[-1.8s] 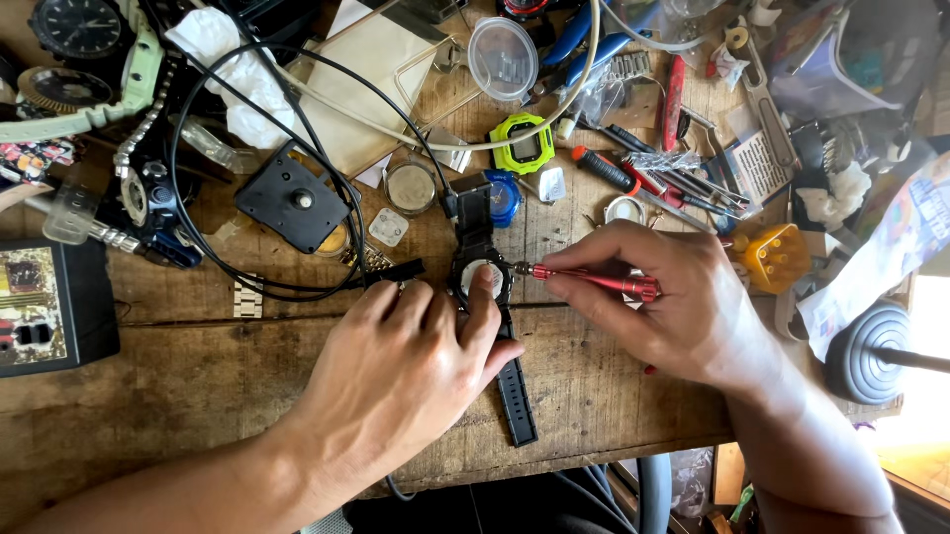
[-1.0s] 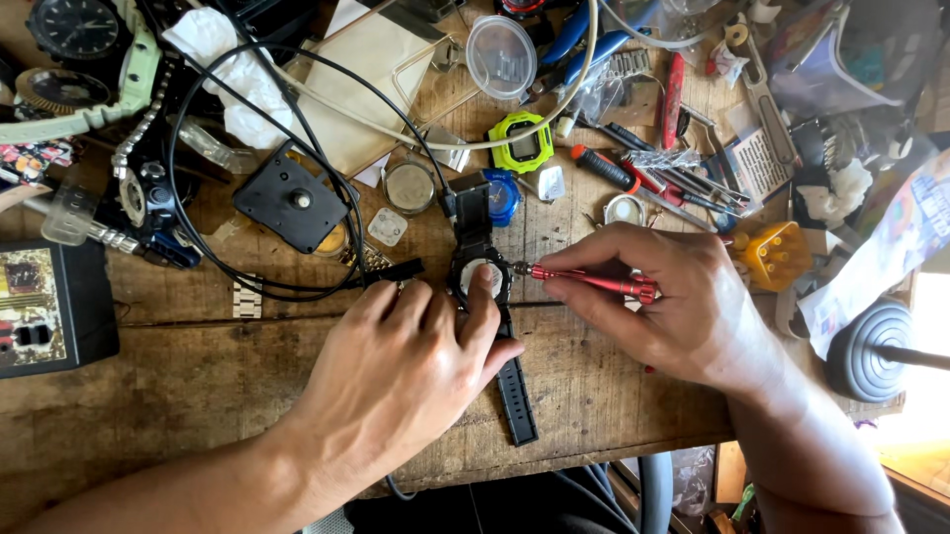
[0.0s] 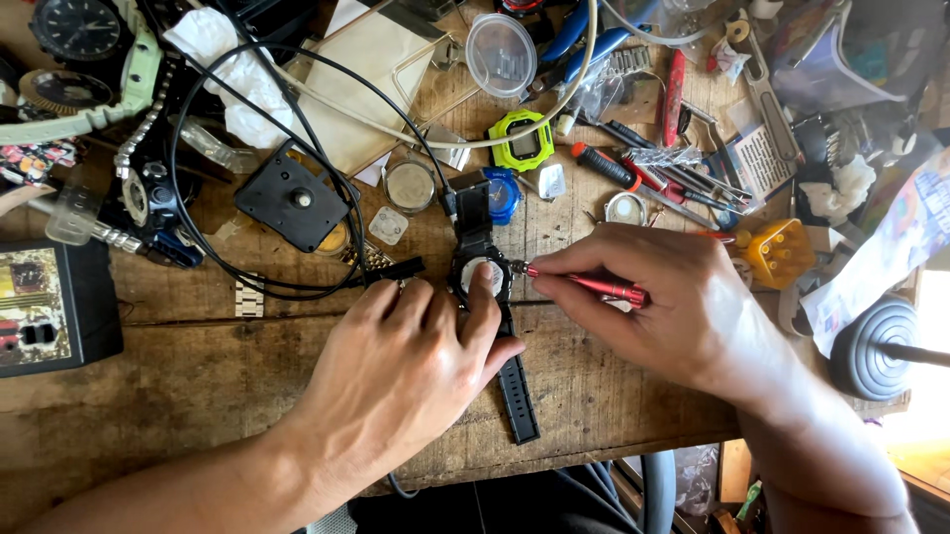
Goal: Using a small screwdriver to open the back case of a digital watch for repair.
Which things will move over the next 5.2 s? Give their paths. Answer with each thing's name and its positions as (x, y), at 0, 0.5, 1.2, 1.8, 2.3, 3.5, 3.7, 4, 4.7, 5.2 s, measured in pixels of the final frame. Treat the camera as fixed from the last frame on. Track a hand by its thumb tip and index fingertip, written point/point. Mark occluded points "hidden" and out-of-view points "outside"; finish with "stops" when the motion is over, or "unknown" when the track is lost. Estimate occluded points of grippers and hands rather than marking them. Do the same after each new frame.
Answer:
small red screwdriver: (586, 282) (528, 267) (518, 264) (519, 266) (516, 269) (516, 262) hidden hidden hidden hidden
right hand: (541, 288)/(541, 271) (497, 291)/(530, 241) (483, 284)/(555, 260) (473, 292)/(525, 261) (499, 302)/(507, 255) (495, 285)/(544, 280) (489, 277)/(537, 277) (502, 269)/(525, 272) (543, 258)/(565, 294) (518, 263)/(562, 281)

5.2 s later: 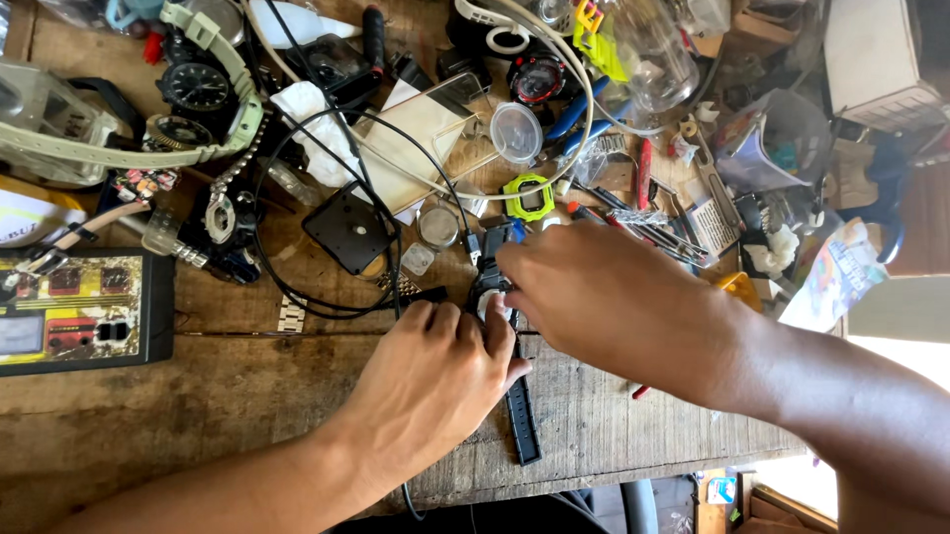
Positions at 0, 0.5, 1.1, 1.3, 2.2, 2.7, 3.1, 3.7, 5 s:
small red screwdriver: hidden hidden hidden hidden (615, 273) (609, 290) (605, 293) (662, 259) (620, 268)
black wristwatch with long strap: (493, 304) (495, 304) (496, 301) (497, 301) (512, 303) (519, 302) (518, 302) (527, 300) (532, 298)
round metal watch case back: hidden hidden hidden hidden hidden (622, 254) (622, 254) (622, 254) (573, 281)
left hand: (520, 368)/(491, 301) (519, 369)/(494, 302) (524, 368)/(495, 298) (524, 368)/(493, 298) (542, 363)/(509, 312) (534, 340)/(505, 264) (536, 349)/(511, 266) (537, 345)/(523, 265) (556, 335)/(531, 286)
right hand: (529, 297)/(565, 314) (557, 288)/(584, 336) (554, 288)/(565, 319) (549, 285)/(530, 297) (588, 286)/(588, 262) (576, 300)/(582, 280) (572, 299)/(583, 284) (647, 265)/(646, 248) (597, 286)/(577, 284)

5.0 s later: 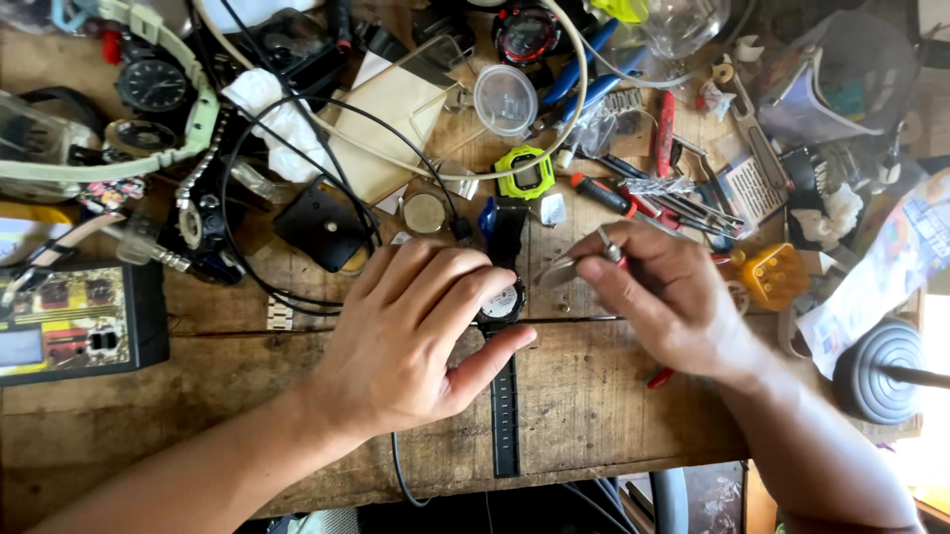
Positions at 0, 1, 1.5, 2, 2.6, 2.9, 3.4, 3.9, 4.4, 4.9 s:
small red screwdriver: (615, 255) (619, 279) (620, 283) (622, 302) (604, 283) (593, 285) (590, 285) (588, 282) (575, 292) (569, 293)
round metal watch case back: (560, 271) (534, 300) (540, 303) (546, 330) (528, 319) (517, 318) (513, 312) (508, 305) (500, 303) (497, 302)
left hand: (535, 336)/(505, 283) (513, 315)/(523, 298) (527, 324)/(527, 301) (526, 356)/(524, 341) (533, 349)/(538, 282) (535, 349)/(519, 289) (526, 346)/(512, 283) (522, 343)/(513, 275) (489, 293)/(502, 267) (490, 303)/(489, 275)
right hand: (587, 277)/(568, 273) (566, 306)/(551, 279) (574, 322)/(563, 280) (567, 329)/(568, 299) (566, 306)/(558, 291) (552, 317)/(537, 272) (541, 315)/(537, 290) (538, 311)/(539, 283) (526, 319)/(530, 288) (520, 314)/(524, 277)

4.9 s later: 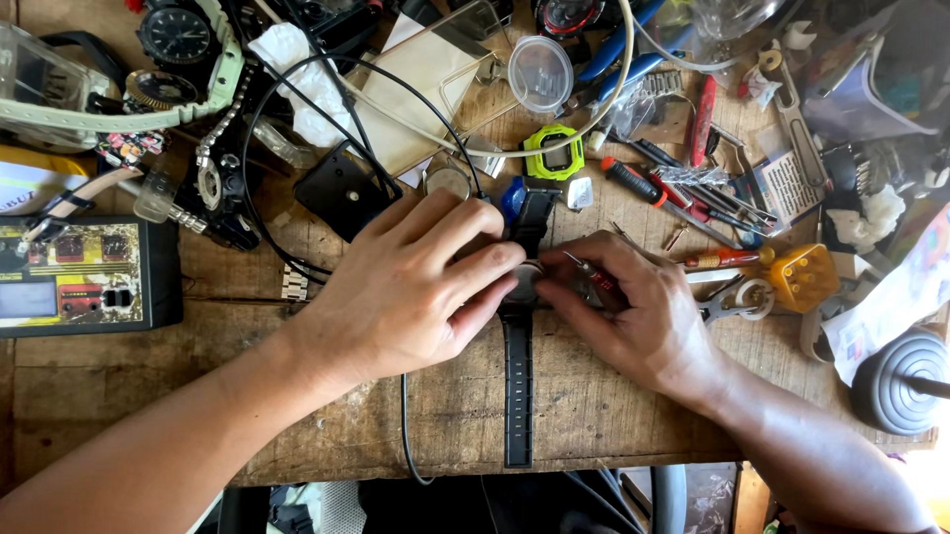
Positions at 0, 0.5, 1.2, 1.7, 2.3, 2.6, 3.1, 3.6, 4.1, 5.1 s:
small red screwdriver: (597, 277) (589, 280) (594, 278) (598, 282) (616, 275) (638, 272) (704, 225) (584, 275) (592, 274) (573, 282)
round metal watch case back: (522, 282) (520, 277) (520, 279) (522, 286) (551, 264) (559, 277) (626, 248) (532, 280) (529, 275) (520, 285)
left hand: (515, 282)/(517, 253) (512, 284)/(500, 266) (517, 311)/(505, 254) (525, 307)/(507, 265) (521, 288)/(523, 243) (543, 316)/(550, 251) (520, 282)/(532, 248) (524, 291)/(539, 270) (521, 277)/(520, 274) (511, 297)/(515, 274)
right hand: (544, 296)/(551, 258) (535, 300)/(552, 249) (527, 312)/(553, 260) (538, 306)/(548, 271) (568, 297)/(571, 267) (593, 281)/(587, 267) (669, 235)/(649, 228) (554, 280)/(548, 257) (550, 284)/(547, 258) (537, 288)/(541, 260)

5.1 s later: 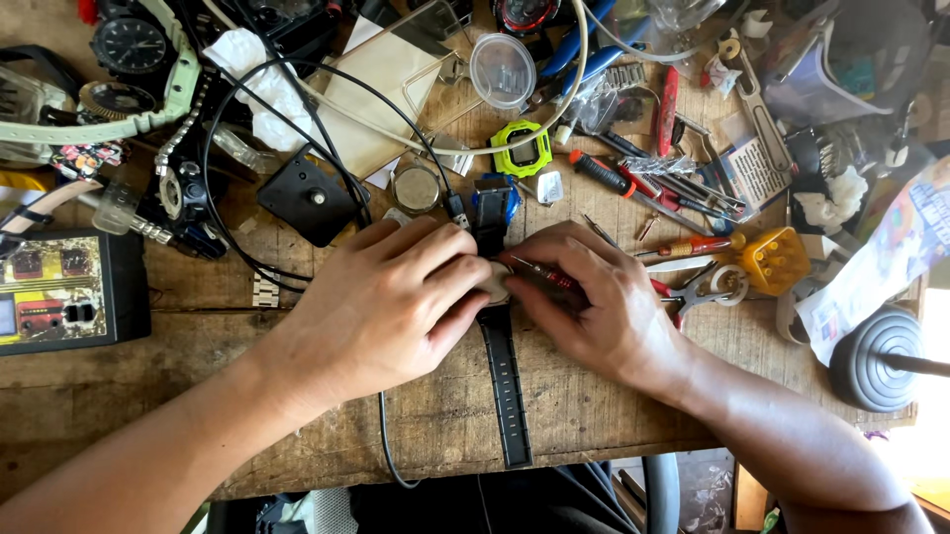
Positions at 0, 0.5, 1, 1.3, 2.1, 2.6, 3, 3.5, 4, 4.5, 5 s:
small red screwdriver: (546, 274) (560, 283) (662, 232) (624, 243) (640, 252) (647, 254) (597, 253) (587, 260) (539, 283) (559, 262) (581, 254)
left hand: (486, 293)/(490, 270) (485, 319)/(479, 287) (463, 337)/(477, 278) (501, 333)/(484, 272) (513, 351)/(479, 278) (512, 351)/(477, 276) (512, 350)/(478, 275) (509, 349)/(474, 277) (506, 349)/(478, 277) (510, 351)/(472, 281) (509, 347)/(491, 269)
right hand: (511, 283)/(514, 254) (514, 297)/(514, 260) (618, 240)/(621, 224) (615, 260)/(590, 232) (627, 265)/(616, 250) (629, 266)/(618, 254) (574, 271)/(582, 246) (563, 269)/(573, 247) (513, 278)/(510, 252) (539, 269)/(539, 237) (552, 260)/(558, 237)

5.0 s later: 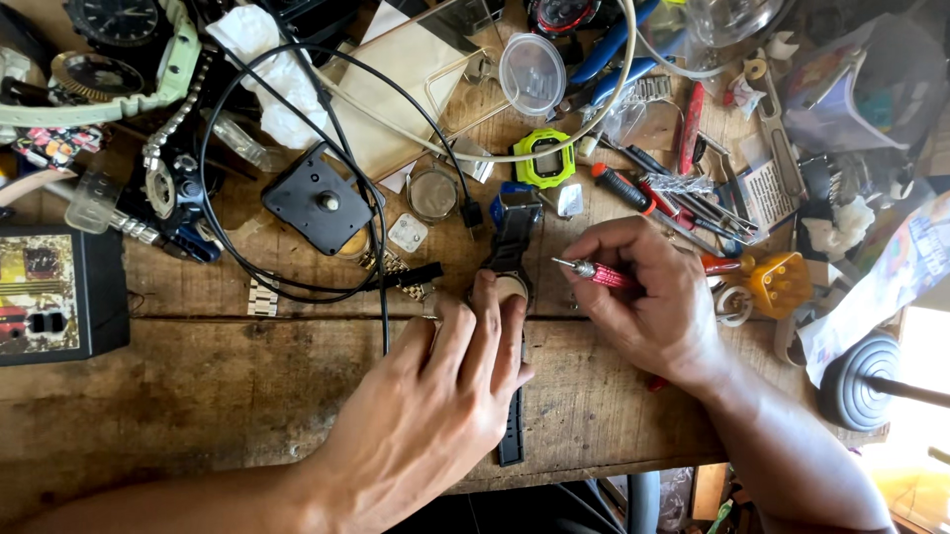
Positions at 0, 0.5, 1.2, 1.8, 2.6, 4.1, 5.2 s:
small red screwdriver: (603, 274) (578, 287) (580, 288) (575, 295) (571, 298) (550, 301) (544, 301)
left hand: (526, 370)/(513, 288) (529, 370)/(510, 284) (504, 330)/(514, 291) (515, 324)/(509, 276) (514, 324)/(494, 281) (511, 326)/(490, 302) (488, 326)/(480, 315)
right hand: (572, 278)/(578, 254) (552, 293)/(556, 261) (557, 294)/(555, 261) (551, 299)/(551, 264) (549, 304)/(551, 267) (521, 293)/(530, 256) (524, 299)/(520, 258)

